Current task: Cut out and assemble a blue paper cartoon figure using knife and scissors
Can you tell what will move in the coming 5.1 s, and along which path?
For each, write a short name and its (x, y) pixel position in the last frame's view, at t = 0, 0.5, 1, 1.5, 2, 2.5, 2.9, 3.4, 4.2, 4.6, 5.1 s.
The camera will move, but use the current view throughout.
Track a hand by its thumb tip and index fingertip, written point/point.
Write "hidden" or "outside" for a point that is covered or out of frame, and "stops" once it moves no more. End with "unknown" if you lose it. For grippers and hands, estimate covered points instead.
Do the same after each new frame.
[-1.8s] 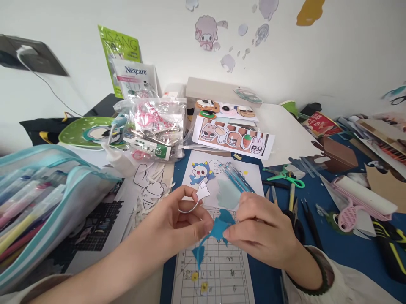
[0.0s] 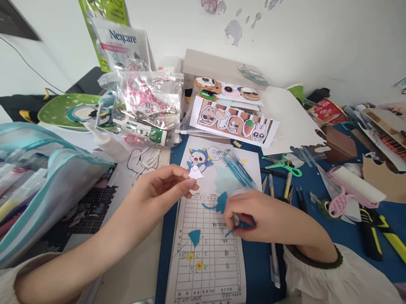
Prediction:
blue paper cutout: (222, 207) (236, 221) (227, 225) (216, 201) (213, 199) (213, 198) (215, 200) (213, 197) (217, 200) (221, 205) (215, 215)
small white paper template: (195, 172) (196, 172) (202, 181) (182, 164) (184, 166) (183, 165) (184, 167) (182, 167) (195, 176) (195, 177) (205, 196)
left hand: (197, 180)/(193, 189) (200, 184)/(195, 186) (213, 211)/(200, 196) (201, 189)/(181, 175) (201, 189)/(181, 179) (201, 186)/(183, 183) (203, 185)/(183, 183) (198, 186)/(180, 183) (201, 183)/(195, 193) (201, 183)/(194, 198) (199, 197)/(198, 211)
right hand: (236, 231)/(233, 234) (253, 243)/(267, 253) (231, 240)/(251, 252) (224, 195)/(221, 201) (217, 198)/(223, 209) (219, 203)/(221, 205) (219, 203)/(216, 195) (211, 213)/(209, 190) (223, 210)/(212, 194) (227, 209)/(217, 194) (223, 214)/(219, 210)

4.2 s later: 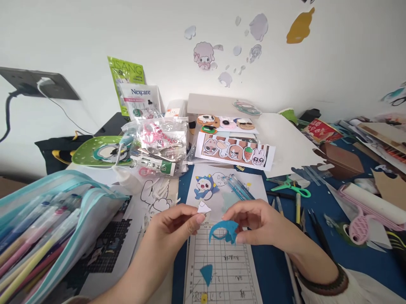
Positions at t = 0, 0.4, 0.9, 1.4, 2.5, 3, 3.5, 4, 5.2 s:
blue paper cutout: (225, 230) (229, 236) (224, 247) (224, 249) (226, 229) (229, 230) (229, 228) stops
small white paper template: (203, 208) (203, 209) (214, 227) (216, 234) (191, 217) (193, 221) (192, 216) (200, 216) (190, 206)
left hand: (209, 214)/(204, 224) (209, 215)/(204, 230) (209, 228)/(209, 243) (212, 230)/(215, 229) (203, 221)/(187, 227) (210, 221)/(191, 212) (211, 216)/(196, 210) (213, 218)/(200, 208) (196, 205)/(191, 196)
right hand: (232, 241)/(221, 223) (236, 240)/(225, 224) (232, 246)/(228, 241) (230, 249)/(227, 245) (232, 219)/(225, 217) (230, 210)/(228, 206) (224, 216)/(223, 211) (227, 213)/(227, 210) (236, 231)/(227, 221)

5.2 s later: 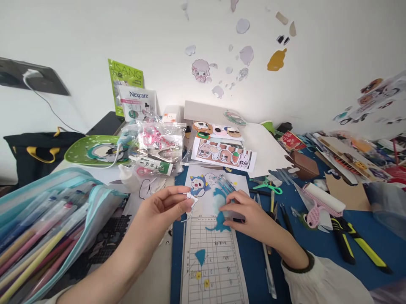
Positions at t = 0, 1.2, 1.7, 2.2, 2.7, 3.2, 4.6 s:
blue paper cutout: (221, 218) (203, 214) (212, 214) (212, 216) (211, 217) (211, 215) (221, 221)
small white paper template: (191, 198) (193, 207) (195, 202) (199, 213) (201, 211) (201, 210) (204, 210)
left hand: (197, 196)/(190, 191) (200, 213)/(187, 181) (202, 203)/(192, 191) (203, 205)/(195, 201) (203, 204)/(196, 202) (200, 201)/(197, 202) (203, 207)/(198, 199)
right hand: (224, 221)/(218, 213) (207, 219)/(199, 206) (214, 224)/(208, 208) (215, 225)/(208, 207) (213, 226)/(206, 209) (214, 223)/(206, 208) (208, 208)/(210, 216)

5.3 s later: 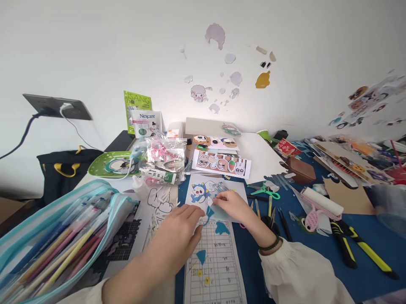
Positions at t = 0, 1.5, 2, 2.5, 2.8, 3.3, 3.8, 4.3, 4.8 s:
small white paper template: (209, 205) (210, 217) (208, 214) stops
black pen-style craft knife: (259, 198) (259, 198) (259, 198) (259, 198) (259, 198) (254, 197) (278, 193) (209, 223) (187, 210)
long white pen tool: hidden hidden hidden (254, 232) (254, 232) (254, 232) (254, 232) (254, 232) (263, 230)
left hand: (197, 223)/(206, 221) (223, 234)/(217, 221) (219, 227)/(215, 217) (218, 230)/(214, 217) (218, 229)/(212, 218) (215, 231)/(210, 219) (212, 231)/(211, 219) (210, 206)/(216, 224) (196, 189)/(194, 208)
right hand: (210, 199)/(213, 203) (213, 208)/(215, 214) (215, 203)/(220, 211) (285, 226)/(281, 227) (285, 222)/(286, 222) (262, 197)/(257, 198) (292, 204)/(288, 205) (227, 242)/(218, 232) (260, 247)/(254, 233)

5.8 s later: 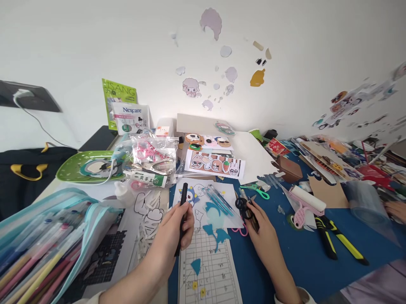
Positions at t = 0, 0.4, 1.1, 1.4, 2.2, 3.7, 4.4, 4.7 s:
black pen-style craft knife: (181, 216) (180, 217) (180, 215) (180, 215) (195, 208) (209, 190) (217, 199) (226, 201)
black scissors: (245, 209) (262, 209) (261, 215) stops
black tweezers: (274, 219) (274, 219) (279, 208) hidden hidden (270, 217) stops
long white pen tool: (244, 215) (249, 223) stops
left hand: (197, 202)/(190, 217) (195, 201)/(189, 215) (193, 199)/(188, 213) (194, 199)/(187, 215) (207, 205)/(204, 221) (197, 237)/(205, 238) (211, 228)/(197, 201) (209, 222)/(197, 202)
right hand: (248, 216)/(245, 203) (265, 209)/(258, 205) (281, 210)/(269, 200) (264, 205)/(263, 205) (248, 207)/(242, 202) (210, 191)/(202, 191) (196, 188)/(197, 194) (203, 188)/(198, 191)

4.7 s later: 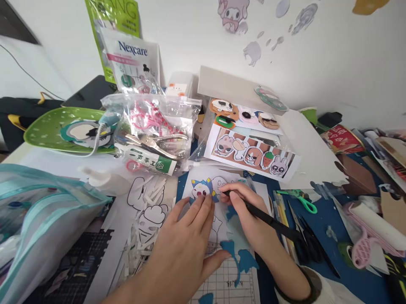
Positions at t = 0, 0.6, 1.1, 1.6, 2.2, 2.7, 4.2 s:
black pen-style craft knife: (261, 215) (259, 223) (299, 217) (301, 215) (238, 214) (246, 229) (272, 232)
clear bag with blue tools: hidden hidden (260, 215) (264, 214) (268, 190) stops
left hand: (232, 246)/(215, 205) (230, 242)/(215, 205) (228, 242)/(215, 209) (224, 242)/(214, 210) (238, 245)/(216, 210) (235, 243)/(218, 207) (234, 246)/(218, 206)
right hand: (229, 189)/(220, 191) (230, 193)/(222, 193) (258, 193)/(249, 199) (264, 190)/(259, 197) (240, 192)/(231, 202) (229, 201)/(221, 193) (268, 212)/(250, 210)

